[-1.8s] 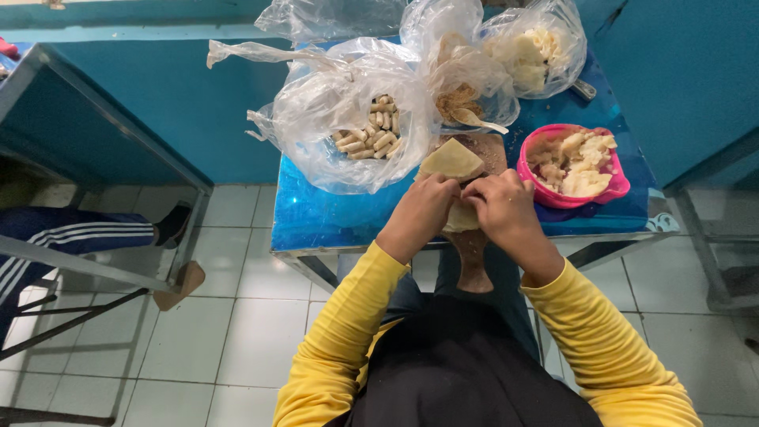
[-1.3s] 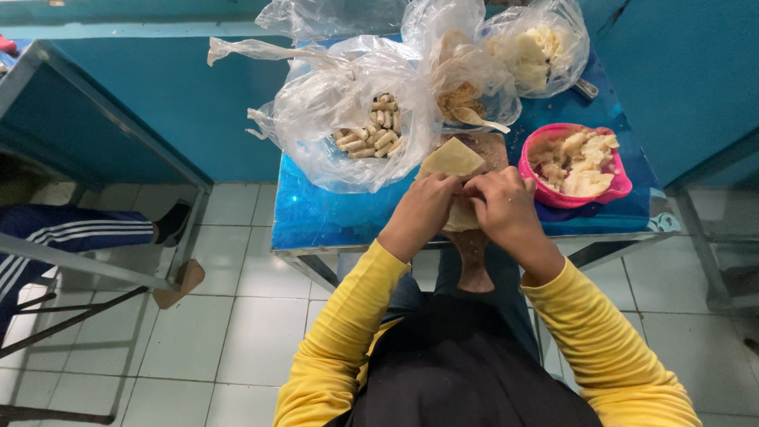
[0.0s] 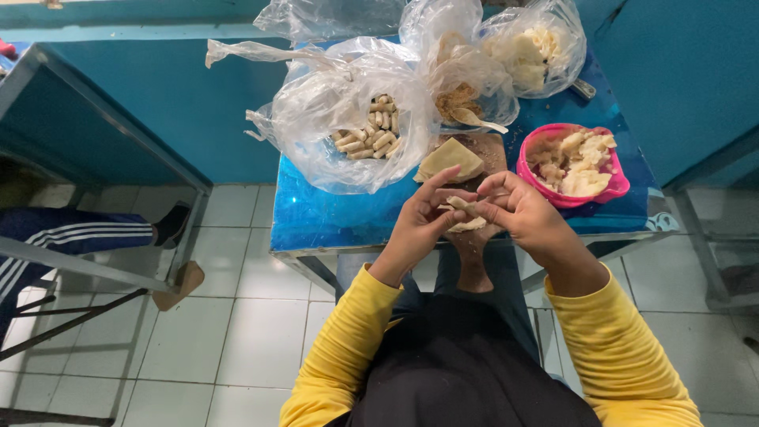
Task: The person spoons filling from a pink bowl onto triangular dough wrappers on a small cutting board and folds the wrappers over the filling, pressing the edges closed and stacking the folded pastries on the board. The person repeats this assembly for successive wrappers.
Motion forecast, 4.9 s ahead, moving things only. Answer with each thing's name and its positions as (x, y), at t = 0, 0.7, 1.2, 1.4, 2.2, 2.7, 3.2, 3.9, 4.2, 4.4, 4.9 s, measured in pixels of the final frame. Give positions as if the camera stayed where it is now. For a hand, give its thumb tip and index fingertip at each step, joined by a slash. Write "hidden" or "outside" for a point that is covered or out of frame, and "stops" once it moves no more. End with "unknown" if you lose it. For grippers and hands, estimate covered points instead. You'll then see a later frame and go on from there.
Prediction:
left hand: (463, 214)/(458, 167) (450, 213)/(442, 166) (407, 187)/(394, 151) (382, 176)/(393, 165) (391, 192)/(393, 181) (455, 230)/(450, 219) (455, 229)/(450, 219) (454, 229)/(450, 219) (453, 229)/(449, 218) (450, 227)/(444, 218) (438, 220)/(431, 213)
right hand: (481, 205)/(480, 192) (539, 195)/(543, 177) (547, 202)/(549, 187) (575, 213)/(574, 193) (562, 214)/(568, 189) (494, 222)/(460, 199) (487, 201)/(481, 189) (494, 214)/(467, 196) (502, 218)/(480, 207) (498, 221)/(472, 197) (490, 223)/(462, 214)

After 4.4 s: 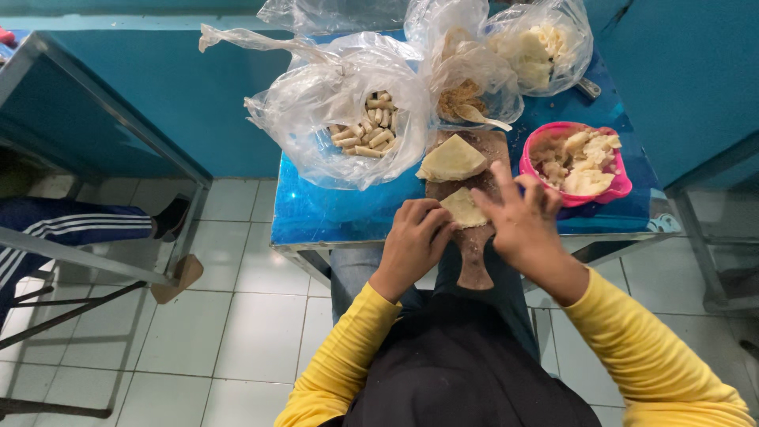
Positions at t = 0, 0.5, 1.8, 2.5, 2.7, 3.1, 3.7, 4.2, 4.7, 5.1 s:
white plastic spoon: (480, 117) (480, 117) (480, 117) (481, 116) (494, 104) (494, 106) (493, 103) (515, 163) (494, 206) (488, 203)
left hand: (451, 225)/(446, 216) (439, 218)/(433, 210) (437, 216)/(433, 209) (437, 212)/(434, 205) (440, 213)/(436, 205) (443, 213)/(437, 205) (443, 212)/(437, 204) (443, 210)/(437, 205) (443, 208)/(436, 202) (446, 210)/(445, 204)
right hand: (500, 220)/(474, 195) (491, 221)/(464, 212) (459, 230)/(443, 210) (494, 119)/(494, 110) (510, 97)/(500, 97) (510, 90)/(503, 95) (501, 94)/(501, 99) (531, 161)/(525, 165) (516, 206)/(510, 198) (519, 212)/(506, 197)

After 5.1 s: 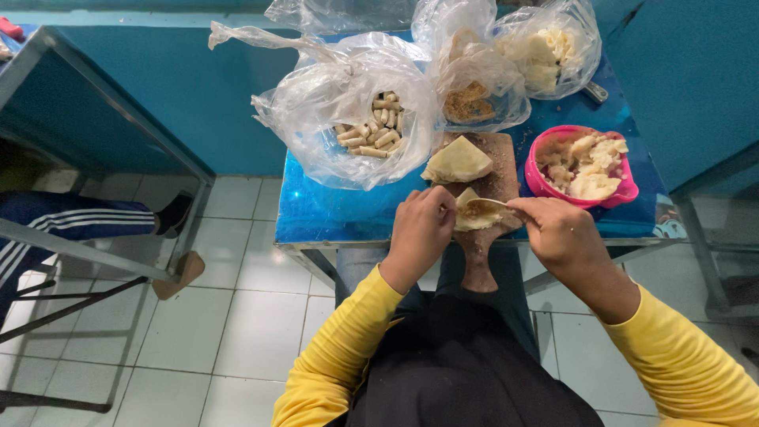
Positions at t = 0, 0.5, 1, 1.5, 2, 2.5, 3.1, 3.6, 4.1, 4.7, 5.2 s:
white plastic spoon: (493, 206) (488, 205) (508, 107) (473, 101) stops
triangular dough wrapper: (472, 212) (471, 213) (477, 211) (477, 212) (475, 211) (475, 208) (471, 208) (474, 204) (475, 204) (473, 199) (474, 195)
left hand: (451, 212)/(449, 207) (451, 208)/(450, 189) (454, 209)/(455, 185) (465, 214)/(469, 188) (460, 214)/(469, 191) (464, 215)/(468, 212) (459, 215)/(464, 212) (464, 212)/(465, 207) (460, 208)/(464, 205) (458, 201)/(460, 197) (457, 199)/(463, 196)
right hand: (524, 216)/(511, 201) (532, 229)/(508, 206) (521, 98)/(521, 98) (492, 210)/(501, 207) (490, 201)/(493, 199) (483, 209)/(490, 194) (480, 219)/(479, 212) (481, 212)/(482, 208) (481, 210)/(478, 207) (479, 202)/(479, 196) (481, 199)/(479, 196)

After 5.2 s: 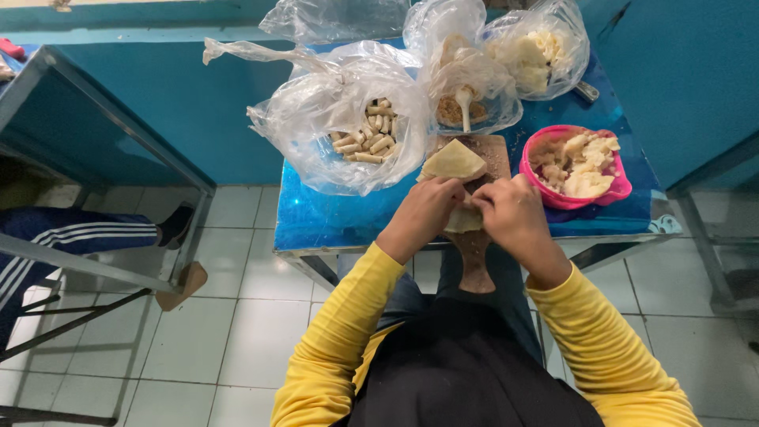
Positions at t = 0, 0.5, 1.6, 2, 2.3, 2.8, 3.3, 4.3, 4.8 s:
triangular dough wrapper: (468, 198) (467, 196) (460, 192) (451, 197) (442, 194) (372, 147) hidden hidden hidden
left hand: (453, 202)/(459, 198) (455, 198)/(459, 195) (462, 202)/(464, 170) (457, 206)/(458, 169) (453, 204)/(451, 163) (378, 153)/(377, 131) (433, 201)/(432, 177) (433, 210)/(440, 195) (449, 221)/(446, 217)
right hand: (478, 201)/(475, 199) (475, 199)/(472, 196) (475, 199)/(473, 185) (475, 187)/(472, 179) (480, 116)/(485, 112) (471, 125)/(481, 121) (581, 228)/(582, 201) (568, 216)/(567, 201) (533, 220)/(514, 202)

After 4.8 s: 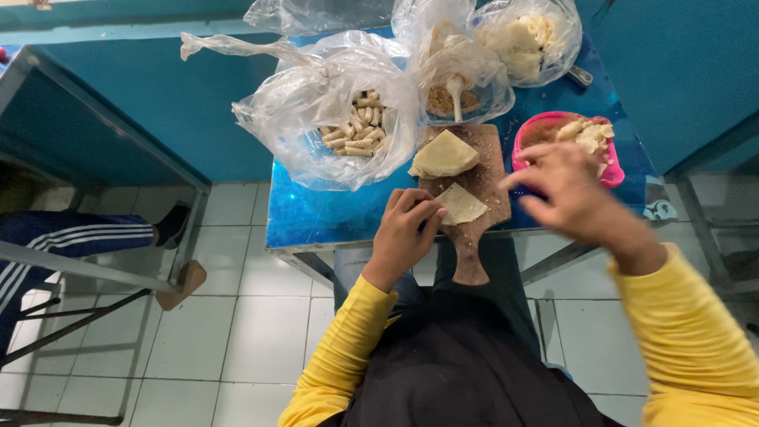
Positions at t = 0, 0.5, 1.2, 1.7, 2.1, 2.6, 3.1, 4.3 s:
white plastic spoon: (455, 95) (455, 95) (455, 95) (455, 95) (455, 95) (455, 95) (455, 95) (468, 86)
left hand: (443, 212)/(440, 209) (444, 212)/(439, 211) (443, 213)/(439, 213) (446, 211)/(439, 213) (441, 210)/(436, 208) (440, 206)/(434, 196) (445, 209)/(431, 203) (456, 203)/(454, 184)
right hand: (528, 209)/(508, 191) (492, 201)/(481, 190) (477, 206)/(453, 188) (508, 221)/(474, 206) (474, 225)/(448, 205) (510, 221)/(468, 208) (495, 211)/(474, 194) (487, 80)/(487, 80)

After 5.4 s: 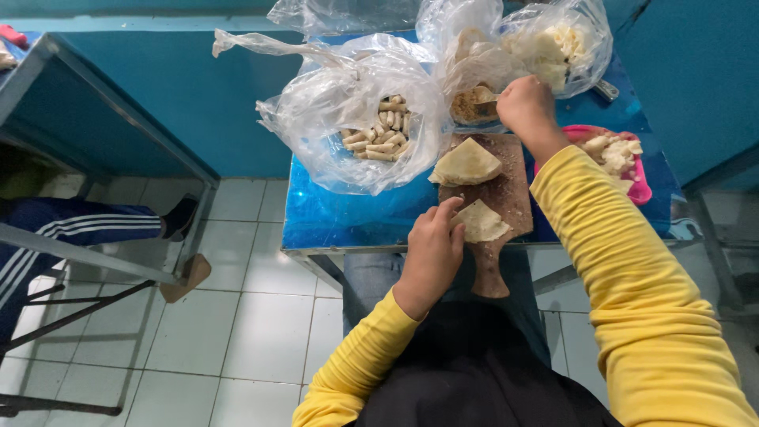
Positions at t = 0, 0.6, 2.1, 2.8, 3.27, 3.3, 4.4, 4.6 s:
white plastic spoon: (491, 98) (514, 140) (498, 111) (504, 117) stops
left hand: (461, 226)/(460, 198) (458, 225)/(458, 199) (459, 220)/(455, 196) (462, 227)/(468, 197) (468, 230)/(478, 217) (468, 229)/(477, 220) (462, 222)/(466, 219) (463, 221)/(467, 219)
right hand: (507, 90)/(503, 95) (550, 142)/(544, 155) (502, 120)/(509, 93) (488, 226)/(493, 223) (493, 223)/(492, 209) (494, 225)/(492, 210) (480, 219)/(477, 215) (480, 221)/(479, 219)

